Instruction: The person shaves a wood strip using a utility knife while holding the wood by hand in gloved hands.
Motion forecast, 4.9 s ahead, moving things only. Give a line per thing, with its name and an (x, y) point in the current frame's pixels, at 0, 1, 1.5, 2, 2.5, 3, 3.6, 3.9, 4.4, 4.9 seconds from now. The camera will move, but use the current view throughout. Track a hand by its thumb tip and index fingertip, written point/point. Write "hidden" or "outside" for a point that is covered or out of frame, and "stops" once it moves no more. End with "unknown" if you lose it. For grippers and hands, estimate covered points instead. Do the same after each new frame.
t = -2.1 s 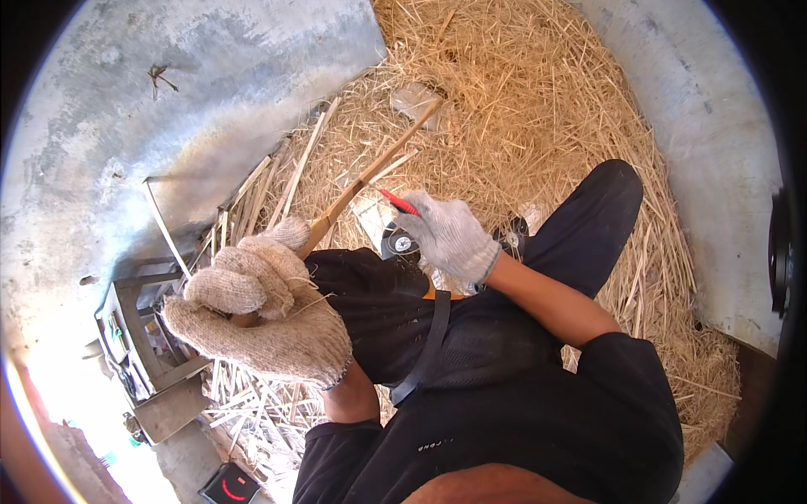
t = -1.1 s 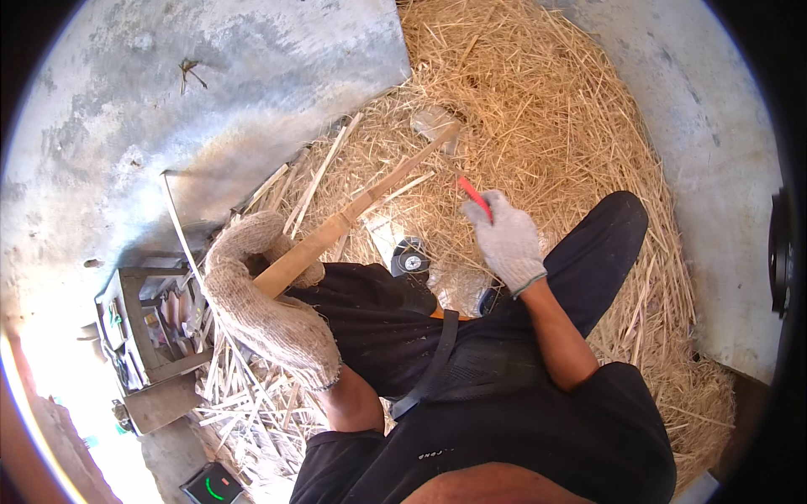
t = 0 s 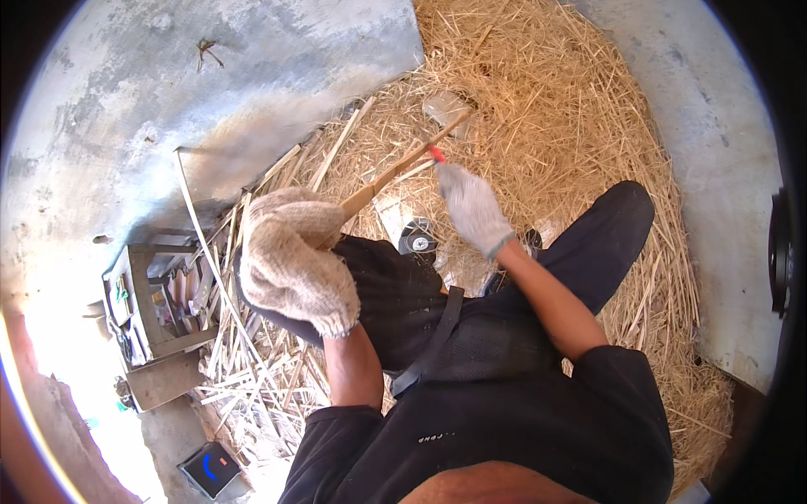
long wood strip: (382, 181) (388, 175) (399, 178) (378, 181) (397, 182) (425, 187) (403, 199) (418, 197) (433, 182) (443, 192)
red utility knife: (438, 156) (454, 168) (449, 192) (458, 170) (441, 185) (447, 204) (457, 187) (492, 167) (491, 141) (482, 131)
left hand: (284, 211)/(307, 211) (274, 218)/(295, 196) (322, 229)/(292, 204) (276, 211)/(299, 196) (317, 220)/(316, 207) (381, 290)/(360, 225) (333, 315)/(327, 255) (320, 365)/(333, 253) (288, 311)/(366, 281) (283, 282)/(369, 271)
right hand: (444, 174)/(443, 175) (461, 177)/(469, 198) (459, 220)/(457, 242) (453, 184)/(467, 193) (443, 203)/(452, 202) (446, 222)/(451, 217) (453, 206)/(464, 209) (491, 181)/(496, 185) (493, 152)/(502, 154) (482, 140)/(477, 157)

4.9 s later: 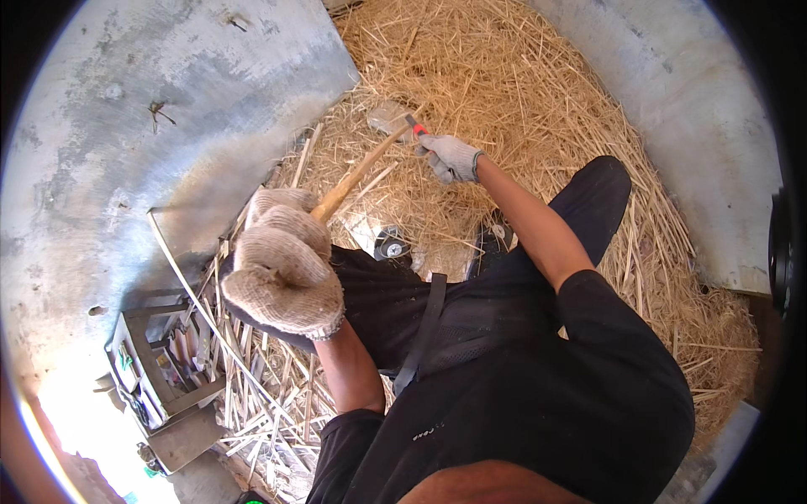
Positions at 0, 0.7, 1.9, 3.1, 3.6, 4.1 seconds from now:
long wood strip: (347, 184) (350, 173) (335, 170) (312, 202) (309, 190) (316, 191)
red utility knife: (419, 130) (407, 137) (442, 151) (398, 114) (377, 149) (379, 192)
left hand: (229, 285)/(308, 269) (219, 282)/(276, 275) (250, 298)/(296, 289) (175, 393)/(227, 322) (220, 309)/(257, 307) (250, 324)/(274, 309)
right hand: (421, 137)/(421, 155) (412, 140)/(416, 159) (445, 155)/(458, 165) (401, 122)/(415, 128) (382, 167)/(388, 176) (385, 209)/(393, 207)

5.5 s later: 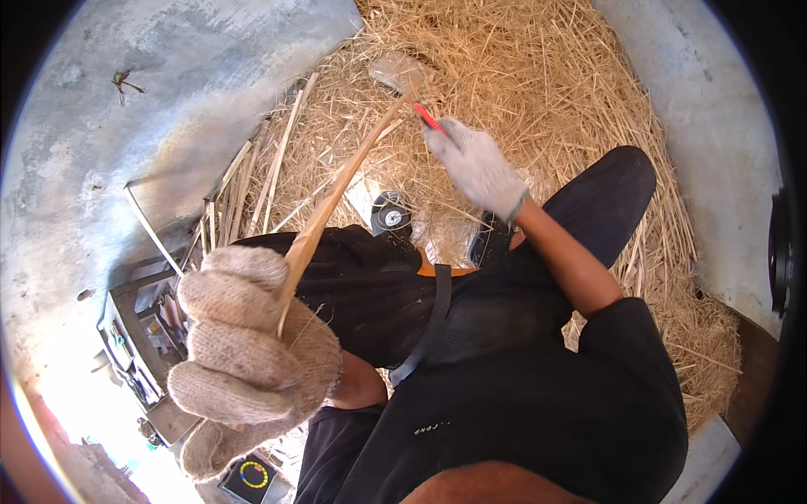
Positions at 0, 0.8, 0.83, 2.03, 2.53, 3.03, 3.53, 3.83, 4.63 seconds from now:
long wood strip: (325, 209) (305, 208) (304, 210) (274, 217) (281, 203) (280, 206) (272, 219) (274, 210) (280, 224)
red utility knife: (427, 118) (405, 143) (404, 148) (406, 98) (402, 96) (410, 103) (417, 69) (408, 100) (359, 152)
left hand: (219, 471)/(288, 391) (187, 409)/(243, 376) (184, 410)/(241, 374) (152, 410)/(226, 355) (145, 404)/(223, 350) (145, 413)/(230, 350) (147, 404)/(231, 349) (141, 401)/(231, 344) (142, 368)/(223, 357)
right hand: (432, 134)/(437, 137) (410, 157)/(423, 158) (408, 161)/(421, 161) (406, 104)/(420, 121) (401, 103)/(414, 120) (410, 116)/(419, 113) (423, 94)/(428, 91) (411, 116)/(418, 115) (367, 170)/(382, 161)

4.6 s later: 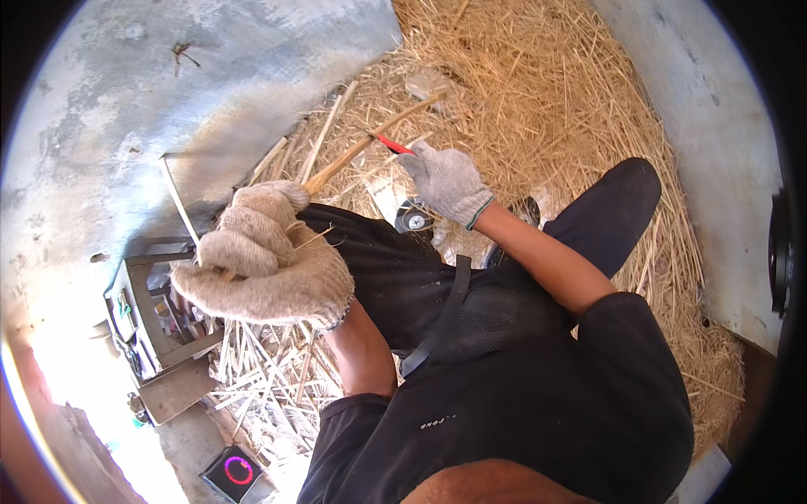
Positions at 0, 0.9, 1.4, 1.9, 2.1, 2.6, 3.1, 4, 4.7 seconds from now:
long wood strip: (340, 163) (376, 153) (378, 149) (397, 151) (403, 152) (383, 155) (380, 157) (366, 159) (363, 158)
red utility knife: (395, 146) (399, 165) (410, 164) (426, 150) (436, 140) (416, 142) (433, 131) (419, 119) (386, 159)
left hand: (170, 276)/(259, 277) (221, 257)/(310, 273) (231, 259)/(303, 282) (261, 277)/(328, 291) (261, 271)/(328, 291) (241, 270)/(306, 290) (226, 274)/(295, 287) (214, 261)/(278, 278) (213, 248)/(269, 263)
right hand: (401, 162)/(414, 157) (409, 183)/(406, 169) (412, 174)/(427, 176) (427, 166)/(438, 167) (431, 149)/(442, 157) (420, 153)/(431, 154) (428, 144)/(436, 142) (420, 128)/(430, 137) (392, 163)/(408, 167)

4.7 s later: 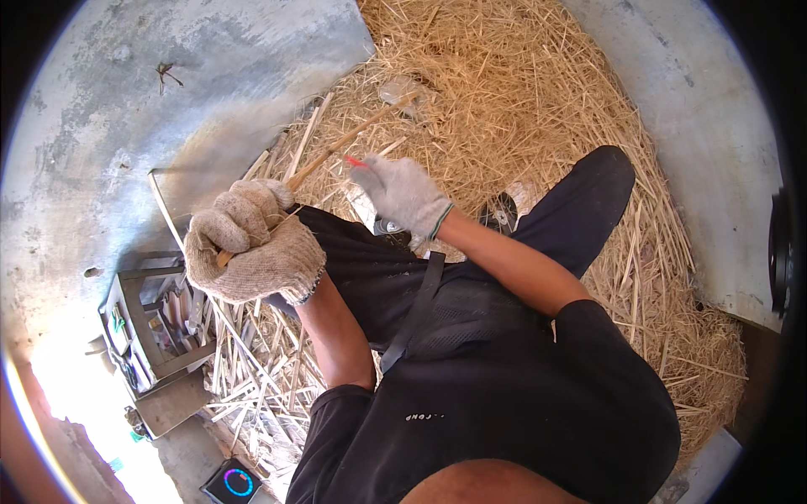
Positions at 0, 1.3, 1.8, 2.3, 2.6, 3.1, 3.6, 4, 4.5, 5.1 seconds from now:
long wood strip: (322, 157) (309, 162) (313, 171) (307, 185) (311, 187) (313, 181) (305, 184) (321, 179) (335, 169) (325, 166)
red utility knife: (357, 163) (332, 169) (347, 167) (335, 192) (346, 176) (337, 201) (347, 170) (376, 157) (393, 127) (378, 107)
left hand: (193, 241)/(242, 255) (194, 235)/(239, 251) (206, 239)/(249, 250) (227, 255)/(265, 225) (239, 253)/(264, 218) (250, 252)/(248, 216) (268, 220)/(277, 211) (262, 226)/(273, 213) (267, 232)/(278, 217) (259, 227)/(269, 224)
right hand: (361, 166)/(380, 169) (328, 186)/(348, 181) (338, 186)/(357, 182) (336, 201)/(350, 188) (351, 184)/(369, 182) (343, 200)/(360, 193) (350, 197)/(368, 190) (382, 176)/(386, 167) (397, 144)/(402, 138) (388, 114)/(400, 120)

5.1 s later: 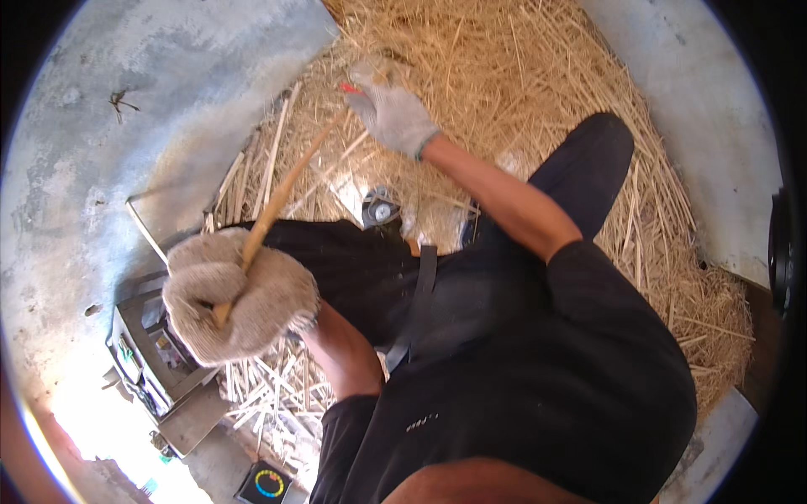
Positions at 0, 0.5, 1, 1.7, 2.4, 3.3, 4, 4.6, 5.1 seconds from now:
long wood strip: (282, 192) (275, 184) (237, 90) (239, 68) (222, 76) (249, 102) (282, 103) (296, 106) (300, 102)
red utility knife: (349, 89) (390, 87) (388, 73) (381, 56) (427, 60) (363, 45) (338, 95) (368, 88) (365, 83)
left hand: (220, 287)/(236, 267) (208, 290)/(217, 255) (85, 128)/(136, 114) (93, 98)/(120, 84) (86, 101)/(133, 72) (107, 151)/(146, 122) (194, 155)/(151, 144) (198, 141)/(176, 136) (208, 144)/(158, 150)
right hand: (361, 97)/(375, 100) (388, 92)/(403, 103) (394, 71)/(396, 90) (380, 49)/(378, 77) (419, 54)/(418, 76) (365, 62)/(363, 77) (345, 114)/(353, 107) (372, 99)/(379, 96) (360, 95)/(372, 91)

